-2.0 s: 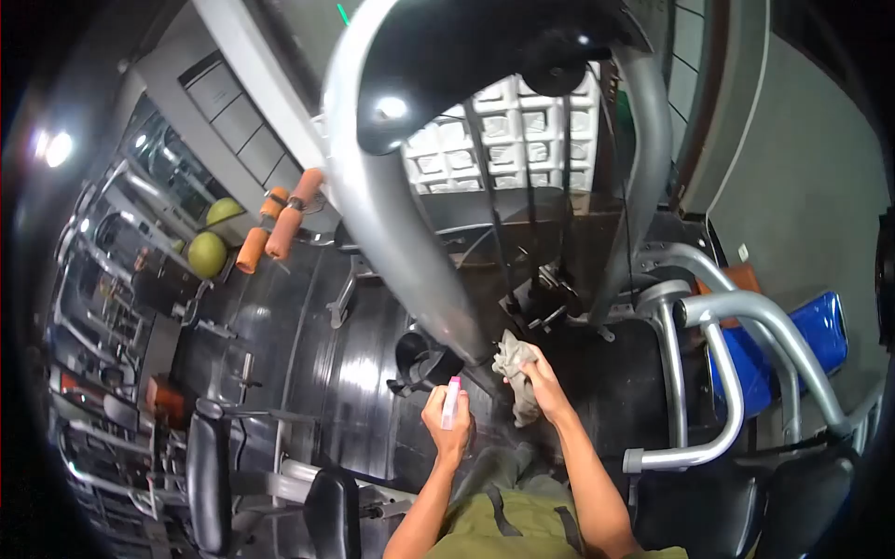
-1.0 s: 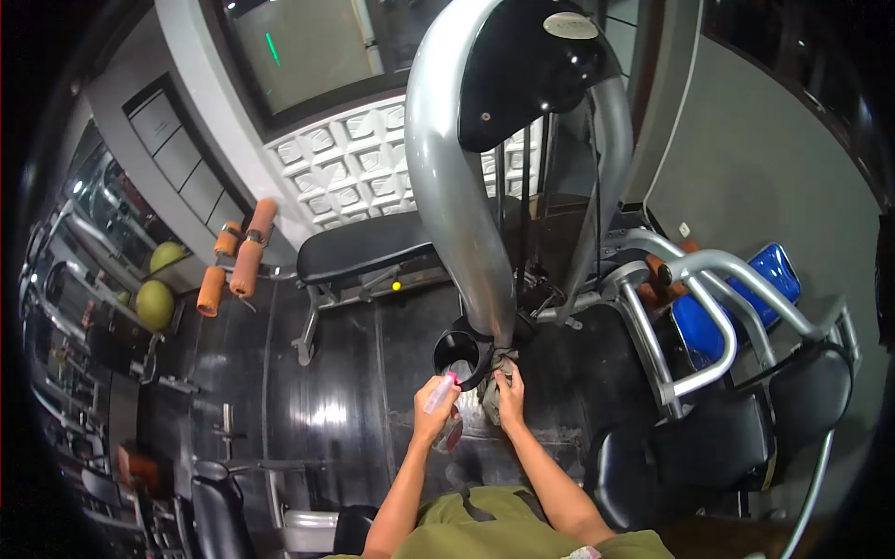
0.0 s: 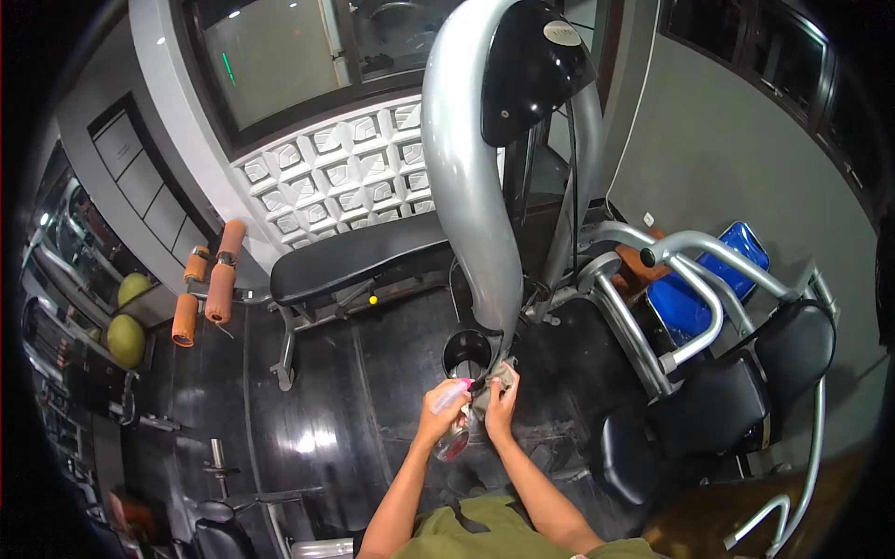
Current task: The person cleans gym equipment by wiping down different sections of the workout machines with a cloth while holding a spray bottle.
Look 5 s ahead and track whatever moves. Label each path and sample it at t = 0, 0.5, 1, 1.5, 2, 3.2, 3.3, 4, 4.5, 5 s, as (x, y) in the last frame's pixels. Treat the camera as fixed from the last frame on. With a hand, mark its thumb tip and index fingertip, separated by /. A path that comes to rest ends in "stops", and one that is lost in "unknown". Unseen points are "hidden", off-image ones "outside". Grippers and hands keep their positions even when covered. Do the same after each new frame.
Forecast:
clear spray bottle with pink nozzle: (452, 423) (458, 422) (460, 422) (444, 424) (413, 413) (403, 406) (403, 407) (394, 407) stops
grey cleaning cloth: (498, 380) (499, 379) (501, 384) (498, 382) (485, 393) (451, 422) (446, 415) (435, 418) (443, 426) (453, 394)
left hand: (467, 394)/(470, 388) (469, 393)/(471, 383) (461, 391)/(465, 383) (448, 394)/(454, 397) (435, 395)/(450, 399) (422, 388)/(440, 393) (424, 388)/(439, 391) (416, 388)/(437, 391) stops
right hand: (496, 377)/(502, 365) (491, 384)/(500, 371) (487, 393)/(498, 378) (484, 393)/(495, 380) (474, 393)/(488, 387) (460, 412)/(462, 406) (446, 408)/(456, 402) (430, 413)/(440, 407) (440, 421)/(450, 415) (447, 404)/(454, 390)

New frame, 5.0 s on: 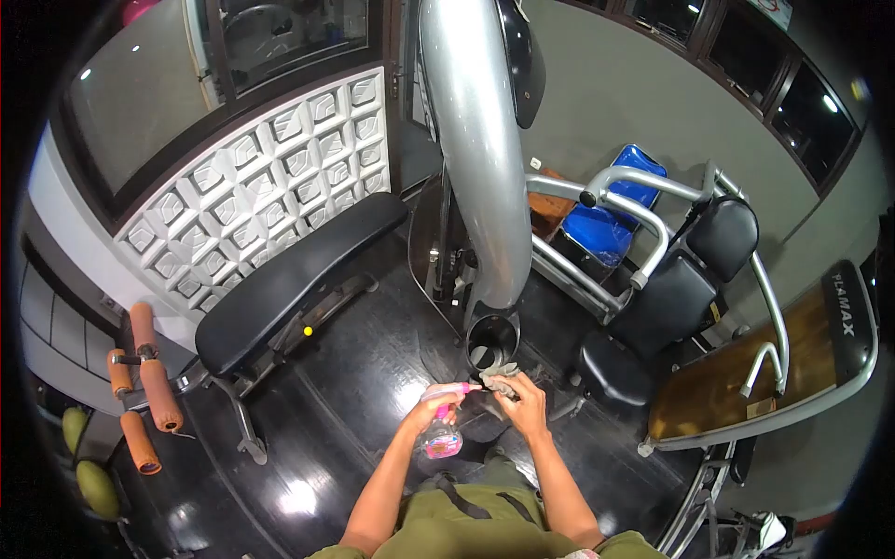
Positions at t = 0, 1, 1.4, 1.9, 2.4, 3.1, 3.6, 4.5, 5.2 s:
clear spray bottle with pink nozzle: (442, 423) (454, 359) (436, 335) (393, 328) (401, 331) (411, 327) (410, 321) (400, 327) (369, 311)
grey cleaning cloth: (499, 383) (521, 337) (501, 332) (485, 355) (473, 348) (483, 369) (483, 366) (469, 307) (451, 318)
left hand: (459, 395)/(474, 390) (475, 346)/(469, 351) (457, 336)/(449, 335) (412, 334)/(405, 336) (424, 339)/(416, 339) (434, 332)/(427, 333) (432, 326)/(425, 327) (425, 330)/(419, 331) (391, 310)/(386, 312)
right hand: (498, 395)/(498, 379) (525, 354)/(520, 333) (499, 351)/(496, 340) (494, 332)/(505, 332) (477, 327)/(491, 326) (478, 355)/(484, 353) (480, 345)/(483, 349) (449, 313)/(462, 303) (437, 336)/(446, 316)

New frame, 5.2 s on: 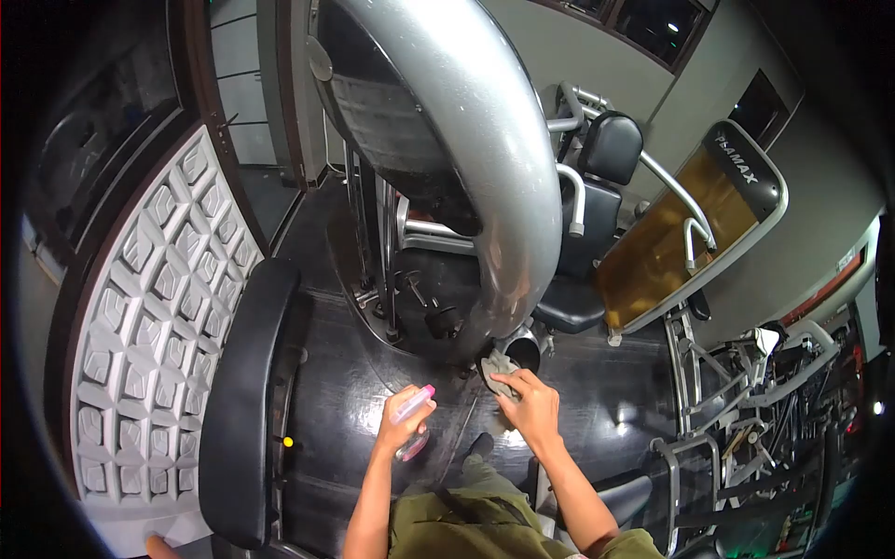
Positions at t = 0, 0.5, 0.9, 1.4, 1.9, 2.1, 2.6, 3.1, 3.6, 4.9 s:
clear spray bottle with pink nozzle: (413, 419) (400, 417) (402, 419) (423, 422) (444, 425) (454, 425) (459, 429) (471, 439) (464, 463) (417, 384)
grey cleaning cloth: (499, 375) (454, 379) (470, 382) (486, 388) (508, 403) (512, 405) (516, 426) (499, 419) (509, 427) (474, 417)
left hand: (434, 404)/(429, 408) (421, 403)/(416, 405) (422, 403)/(418, 406) (445, 410)/(439, 414) (466, 415)/(460, 416) (475, 417)/(472, 418) (479, 420)/(476, 421) (493, 428)/(488, 429) (481, 447)/(477, 449) (443, 364)/(436, 376)
right hand: (499, 397)/(497, 376) (476, 385)/(477, 361) (473, 385)/(475, 367) (489, 403)/(490, 388) (519, 420)/(518, 407) (516, 419)/(517, 406) (526, 432)/(529, 421) (512, 421)/(514, 417) (519, 426)/(516, 418) (488, 420)/(492, 409)

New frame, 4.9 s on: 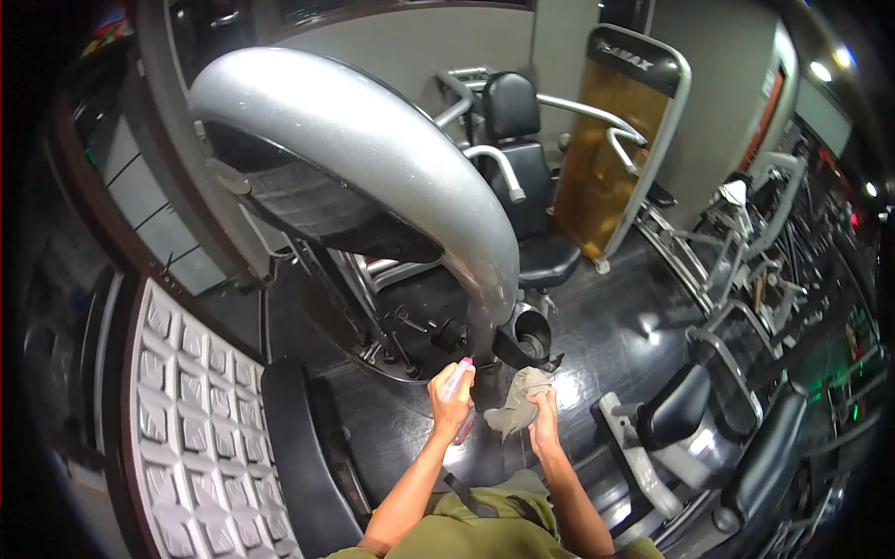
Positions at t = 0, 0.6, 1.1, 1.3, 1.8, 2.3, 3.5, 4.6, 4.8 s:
clear spray bottle with pink nozzle: (459, 398) (414, 399) (412, 391) (415, 388) (410, 389) (413, 397) (428, 378) stops
grey cleaning cloth: (520, 398) (469, 347) (474, 360) (467, 354) (452, 341) (462, 361) (493, 339) (489, 337) (481, 336)
left hand: (470, 369)/(469, 383) (426, 377)/(429, 379) (427, 372)/(428, 375) (429, 370)/(431, 374) (423, 371)/(426, 374) (427, 377)/(426, 380) (444, 361)/(445, 365) (442, 358)/(443, 364) (436, 361)/(439, 367)
right hand: (534, 394)/(531, 384) (469, 343)/(484, 338) (478, 354)/(491, 355) (466, 346)/(479, 347) (455, 327)/(469, 327) (466, 349)/(479, 353) (500, 324)/(513, 319) (485, 334)/(497, 335) (478, 322)/(494, 327)

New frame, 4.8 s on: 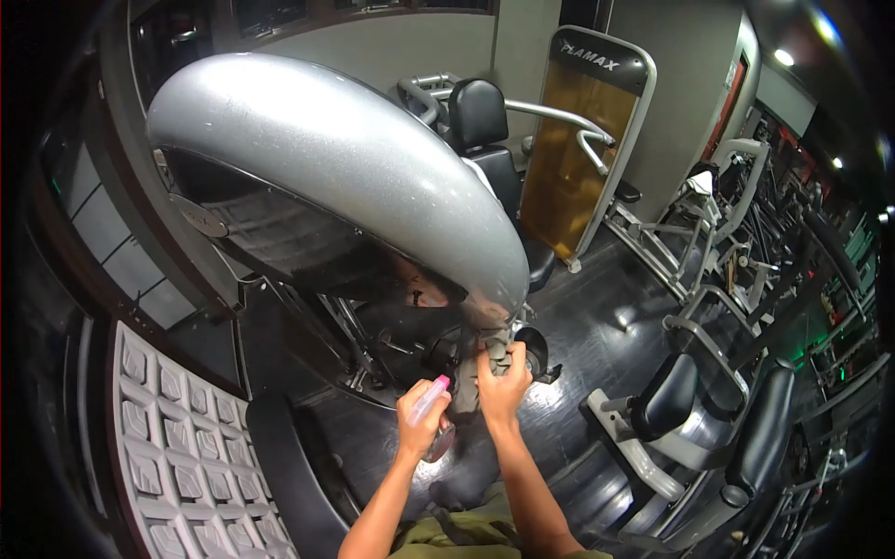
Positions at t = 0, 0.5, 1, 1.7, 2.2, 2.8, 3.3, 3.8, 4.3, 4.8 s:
clear spray bottle with pink nozzle: (434, 416) (426, 418) (424, 410) (456, 402) (480, 397) (499, 406) (471, 415) (402, 400) (381, 419) (368, 418)
grey cleaning cloth: (488, 363) (463, 347) (496, 359) (510, 356) (520, 341) (530, 340) (510, 350) (477, 350) (452, 344) (465, 348)
left hand: (445, 395)/(448, 400) (436, 396)/(439, 401) (436, 390)/(439, 395) (471, 386)/(473, 391) (487, 372)/(488, 379) (504, 378)/(500, 385) (472, 390)/(478, 394) (414, 377)/(420, 384) (399, 404)/(404, 412) (386, 403)/(392, 409)
right hand: (483, 350)/(500, 353) (451, 335)/(464, 346) (501, 347)/(512, 340) (525, 327)/(531, 323) (516, 335)/(532, 316) (515, 343)/(533, 320) (497, 355)/(509, 336) (473, 350)/(476, 336) (451, 341)/(458, 324) (456, 341)/(474, 328)

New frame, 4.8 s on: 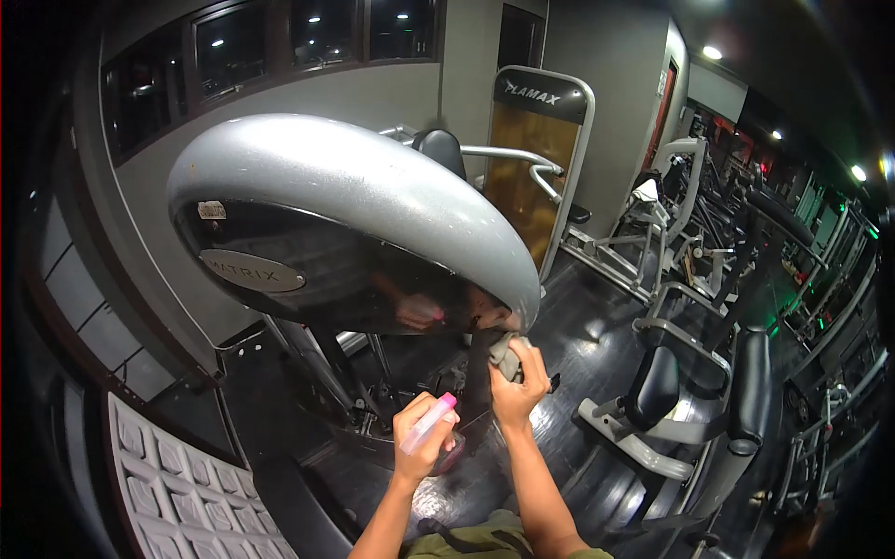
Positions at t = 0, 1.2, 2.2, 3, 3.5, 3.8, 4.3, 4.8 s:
clear spray bottle with pink nozzle: (436, 433) (503, 389) (514, 396) (428, 414) (395, 421) (381, 421) (367, 416) (373, 403)
grey cleaning cloth: (503, 358) (551, 317) (546, 287) (518, 342) (498, 354) (460, 346) (457, 354) (435, 374)
left hand: (451, 415)/(454, 421) (521, 361)/(520, 369) (519, 360)/(513, 369) (454, 385)/(454, 391) (418, 395)/(422, 402) (406, 396)/(410, 404) (389, 395)/(394, 402) (397, 378)/(397, 388)
right hand: (493, 355)/(509, 340) (556, 298)/(551, 280) (534, 310)/(551, 271) (522, 334)/(537, 298) (498, 350)/(514, 322) (450, 355)/(458, 332) (447, 361)/(458, 341) (431, 377)/(439, 353)

